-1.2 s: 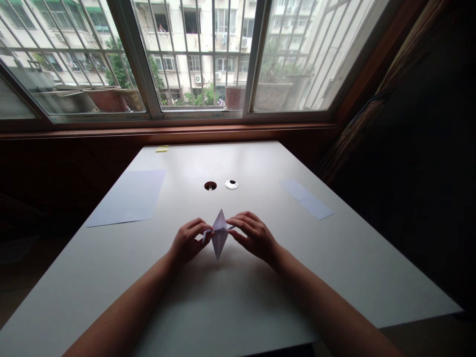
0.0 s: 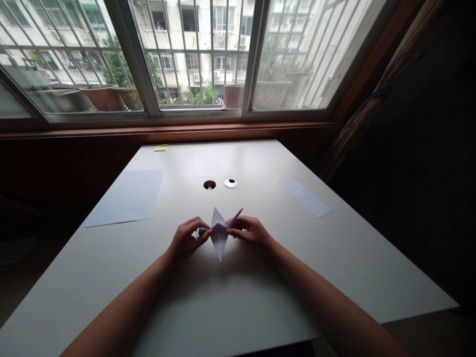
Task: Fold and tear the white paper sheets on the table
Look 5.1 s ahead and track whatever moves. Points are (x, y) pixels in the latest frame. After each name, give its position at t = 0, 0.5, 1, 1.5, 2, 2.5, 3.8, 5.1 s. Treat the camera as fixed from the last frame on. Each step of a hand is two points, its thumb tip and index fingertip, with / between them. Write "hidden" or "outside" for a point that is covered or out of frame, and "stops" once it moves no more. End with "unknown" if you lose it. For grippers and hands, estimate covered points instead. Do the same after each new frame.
right hand: (229, 234)/(226, 225) (232, 233)/(229, 231) (234, 227)/(234, 228) (239, 218)/(239, 225) (243, 218)/(239, 217) (239, 231)/(237, 225) (235, 231)/(235, 225) (236, 227)/(231, 222)

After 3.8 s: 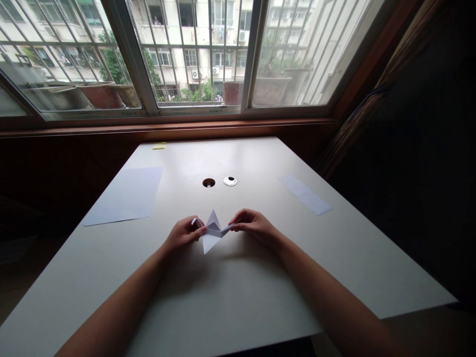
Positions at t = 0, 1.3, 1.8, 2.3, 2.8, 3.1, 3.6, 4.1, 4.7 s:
right hand: (235, 228)/(235, 223) (235, 224)/(231, 220) (237, 227)/(233, 223) (237, 225)/(234, 225) (238, 223)/(238, 221) (238, 222)/(239, 219) (241, 217)/(238, 214) stops

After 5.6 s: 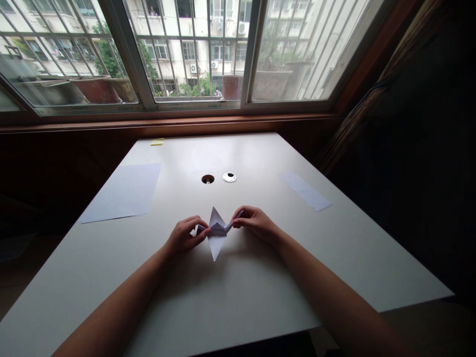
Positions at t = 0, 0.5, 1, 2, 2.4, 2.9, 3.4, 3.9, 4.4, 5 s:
white origami paper crane: (217, 232) (218, 233) (219, 234) (219, 232) (220, 233) (221, 234) (221, 224) (220, 222) (222, 218) (221, 216)
left hand: (209, 231)/(207, 231) (209, 232)/(208, 233) (210, 233)/(209, 233) (212, 233)/(209, 236) (213, 234)/(209, 237) (213, 234)/(211, 237) (209, 226)/(210, 225) (203, 222)/(206, 218) (201, 221)/(204, 216) (200, 218)/(203, 214)
right hand: (234, 222)/(234, 220) (232, 221)/(235, 217) (231, 227)/(229, 210) (235, 216)/(234, 218) (235, 215)/(233, 216) (236, 215)/(237, 219) (243, 205)/(236, 209) (242, 205)/(237, 207) stops

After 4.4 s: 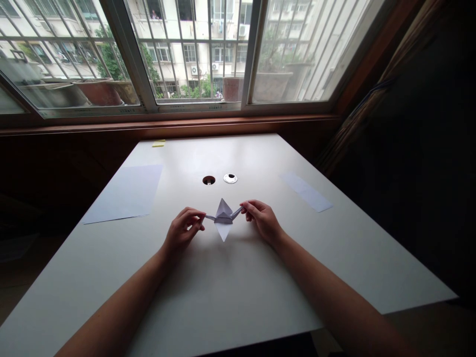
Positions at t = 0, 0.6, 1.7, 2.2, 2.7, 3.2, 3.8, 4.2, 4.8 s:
white origami paper crane: (223, 219) (223, 217) (221, 222) (216, 221) (214, 225) (213, 224) (209, 222) (209, 220) (215, 220)
right hand: (246, 203)/(241, 206) (246, 204)/(241, 207) (244, 207)/(239, 209) (238, 213)/(238, 212) (237, 214)/(237, 214) (236, 216)/(237, 216) (230, 225)/(232, 226) (231, 224)/(232, 225) (270, 201)/(267, 199)

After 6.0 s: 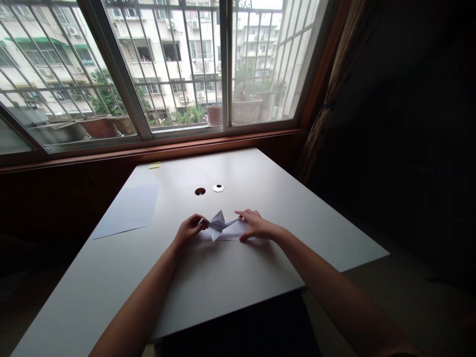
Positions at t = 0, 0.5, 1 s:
right hand: (241, 241)/(235, 213) (239, 238)/(235, 219) (236, 231)/(232, 212)

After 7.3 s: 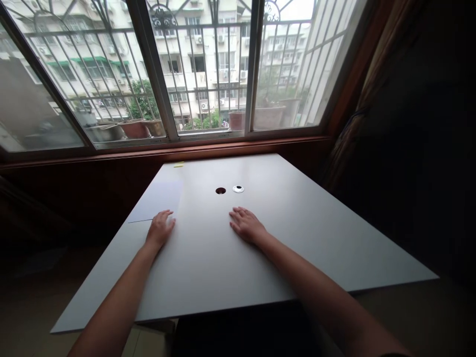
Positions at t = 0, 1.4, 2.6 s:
left hand: (174, 218)/(174, 212) (171, 213)/(172, 209) (165, 209)/(163, 210)

